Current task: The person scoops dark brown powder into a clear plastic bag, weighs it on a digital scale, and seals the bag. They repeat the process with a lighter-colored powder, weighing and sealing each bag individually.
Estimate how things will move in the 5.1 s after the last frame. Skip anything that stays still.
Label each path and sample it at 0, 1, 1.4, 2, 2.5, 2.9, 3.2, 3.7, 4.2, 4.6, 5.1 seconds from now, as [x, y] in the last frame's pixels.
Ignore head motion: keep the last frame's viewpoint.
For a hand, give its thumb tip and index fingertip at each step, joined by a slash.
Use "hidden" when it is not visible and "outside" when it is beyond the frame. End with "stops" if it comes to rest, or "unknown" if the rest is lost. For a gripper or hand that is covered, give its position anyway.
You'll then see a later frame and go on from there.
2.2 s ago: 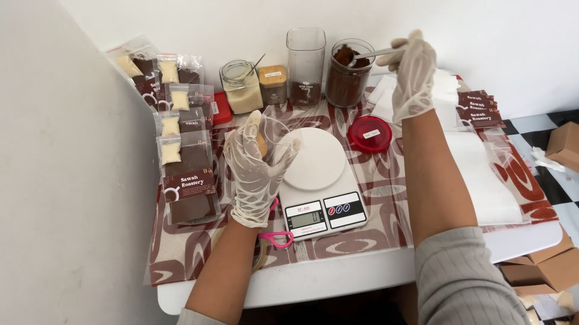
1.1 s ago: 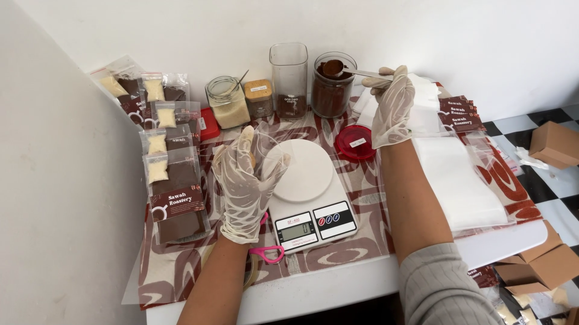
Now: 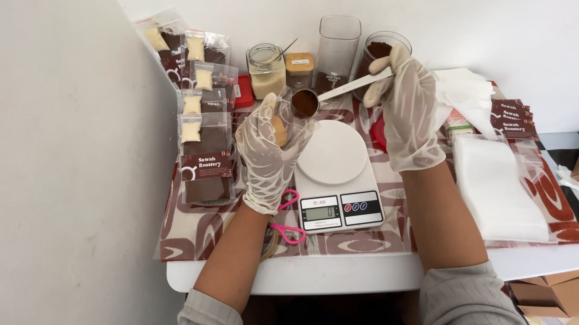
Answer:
metal measuring scoop: [342, 89] [420, 33] [412, 49] [406, 52] [412, 58] [407, 57] [418, 44] [323, 108] [307, 119] [394, 51] [410, 62]
clear plastic zip bag: [286, 116] [251, 119] [275, 129] [289, 133] [293, 133] [299, 133] [296, 127] [292, 123] [281, 125] [257, 120] [255, 118]
left hand: [311, 121]/[271, 97] [261, 114]/[245, 104] [299, 123]/[254, 96] [314, 131]/[272, 105] [317, 130]/[276, 103] [324, 136]/[280, 109] [323, 135]/[283, 103] [319, 131]/[276, 99] [311, 132]/[262, 101] [271, 113]/[245, 92] [276, 122]/[233, 97]
right hand: [401, 45]/[371, 70] [499, 21]/[463, 32] [452, 33]/[430, 41] [471, 41]/[443, 46] [461, 66]/[446, 62] [460, 67]/[443, 64] [490, 57]/[458, 50] [377, 57]/[350, 87] [359, 83]/[341, 102] [471, 37]/[440, 47] [418, 52]/[460, 33]

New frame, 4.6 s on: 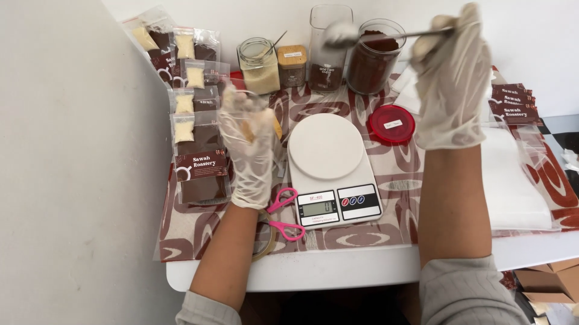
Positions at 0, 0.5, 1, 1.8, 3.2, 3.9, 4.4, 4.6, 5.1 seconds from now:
metal measuring scoop: [385, 37] [404, 48] stops
clear plastic zip bag: [248, 116] [245, 113] [268, 108] [336, 117] [343, 112] [342, 115] [351, 106] [362, 102] [347, 112]
left hand: [262, 108]/[234, 88] [267, 117]/[222, 93] [234, 125]/[209, 86] [311, 136]/[302, 106] [297, 147]/[299, 159] [335, 154]/[310, 116] [335, 151]/[312, 130] [321, 148]/[300, 121] [288, 116]/[293, 109]
right hand: [464, 18]/[432, 31] [411, 38]/[454, 14] [288, 103]/[274, 100] [354, 124]/[344, 119] [363, 137]/[358, 125] [345, 131]/[347, 125] [359, 123]/[355, 120] [360, 122]/[355, 115] [347, 125]/[349, 118]

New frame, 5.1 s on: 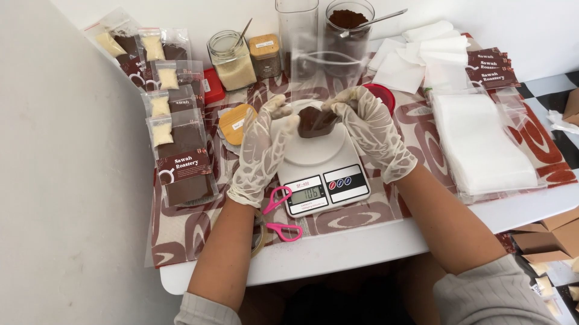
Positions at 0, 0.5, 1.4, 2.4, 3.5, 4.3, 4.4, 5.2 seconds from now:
metal measuring scoop: [374, 22] [374, 22] [374, 22] [357, 9] [375, 22] [365, 27] [359, 29] [314, 79]
clear plastic zip bag: [324, 92] [315, 94] [324, 108] [286, 84] [283, 90] [285, 85] [287, 85] [277, 90]
left hand: [266, 103]/[270, 96] [313, 134]/[276, 87] [301, 143]/[295, 95] [285, 125]/[256, 85] [290, 121]/[262, 94] [288, 116]/[258, 92] [292, 118]/[262, 93] [272, 125]/[236, 88]
right hand: [325, 105]/[326, 98] [324, 107]/[328, 77] [359, 93]/[356, 89] outside [413, 23]/[399, 23] outside/[413, 3] outside/[405, 4] [347, 37]/[338, 63]

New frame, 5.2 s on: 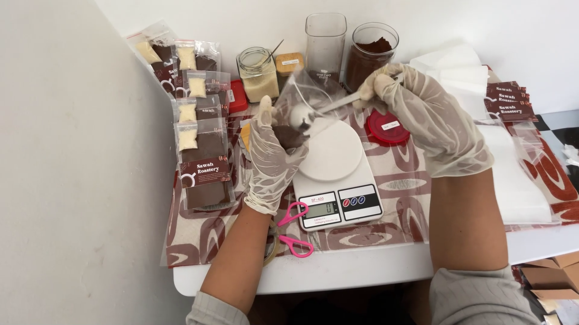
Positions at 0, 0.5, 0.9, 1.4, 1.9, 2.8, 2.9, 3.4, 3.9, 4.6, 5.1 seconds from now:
metal measuring scoop: [339, 103] [395, 27] [389, 37] [396, 46] [405, 39] [351, 74] [336, 78] [326, 61] [407, 16] [389, 37] [399, 48]
clear plastic zip bag: [302, 110] [285, 101] [290, 103] [297, 106] [305, 107] [315, 103] [310, 105] [298, 112] [272, 104] [292, 109] [299, 108]
left hand: [293, 142]/[265, 106] [298, 130]/[261, 100] [301, 131]/[265, 101] [305, 135]/[269, 102] [303, 135]/[274, 102] [306, 137]/[285, 107] [308, 138]/[282, 107] [305, 142]/[283, 110] [290, 129]/[285, 111] [303, 140]/[266, 102] [310, 141]/[268, 101]
right hand: [378, 70]/[366, 93] [423, 6]/[409, 9] [423, 9]/[411, 15] [446, 37]/[428, 40] [458, 40]/[442, 40] [387, 36]/[373, 45] [362, 47]/[346, 71] [375, 25]/[376, 34] [453, 9]/[444, 13] [421, 18]/[409, 16] [450, 37]/[437, 39]

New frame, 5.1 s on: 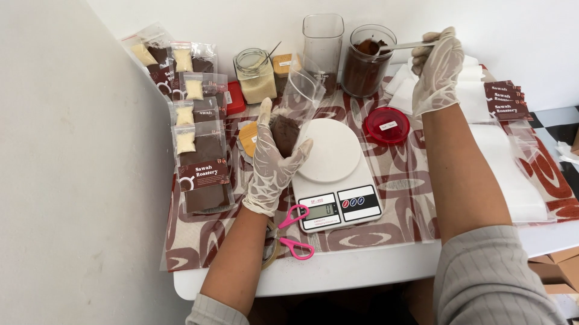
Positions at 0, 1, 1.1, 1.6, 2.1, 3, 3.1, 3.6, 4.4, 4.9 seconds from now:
metal measuring scoop: [394, 47] [397, 51] [390, 59] [337, 87] [312, 99] [394, 47] [394, 47] [394, 47] hidden hidden
clear plastic zip bag: [295, 108] [314, 115] [316, 114] [310, 111] [303, 116] [283, 131] [280, 130] [340, 114] [329, 116] [330, 115]
left hand: [307, 141]/[264, 101] [319, 144]/[291, 115] [321, 144]/[291, 116] [320, 145]/[290, 112] [307, 145]/[278, 105] [286, 147]/[300, 116] [284, 146]/[300, 113] [301, 147]/[292, 107] [330, 156]/[305, 111] [329, 155]/[304, 110]
right hand: [444, 36]/[431, 38] [456, 28]/[436, 36] [449, 31]/[427, 42] [359, 63]/[346, 79] [336, 88]/[329, 95] [423, 47]/[449, 41] [380, 106]/[386, 98] [353, 130]/[349, 122] [353, 132]/[351, 113] [358, 127]/[355, 109]

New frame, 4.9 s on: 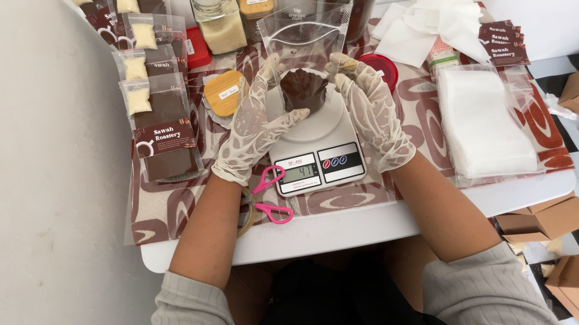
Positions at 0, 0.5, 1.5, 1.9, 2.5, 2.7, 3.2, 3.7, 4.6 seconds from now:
metal measuring scoop: hidden hidden outside outside outside outside outside [309, 40] outside
clear plastic zip bag: [304, 63] [302, 65] [286, 58] [279, 59] [282, 59] [281, 55] [287, 65] [275, 65] [281, 63]
left hand: [305, 112]/[273, 58] [309, 114]/[280, 59] [276, 96]/[230, 60] [278, 100]/[237, 46] [286, 106]/[242, 45] [289, 103]/[240, 51] [283, 103]/[251, 53] [278, 101]/[235, 56] [283, 99]/[242, 53]
right hand: [336, 77]/[334, 57] [392, 27]/[374, 32] outside outside outside outside outside [369, 26]/[350, 32] outside

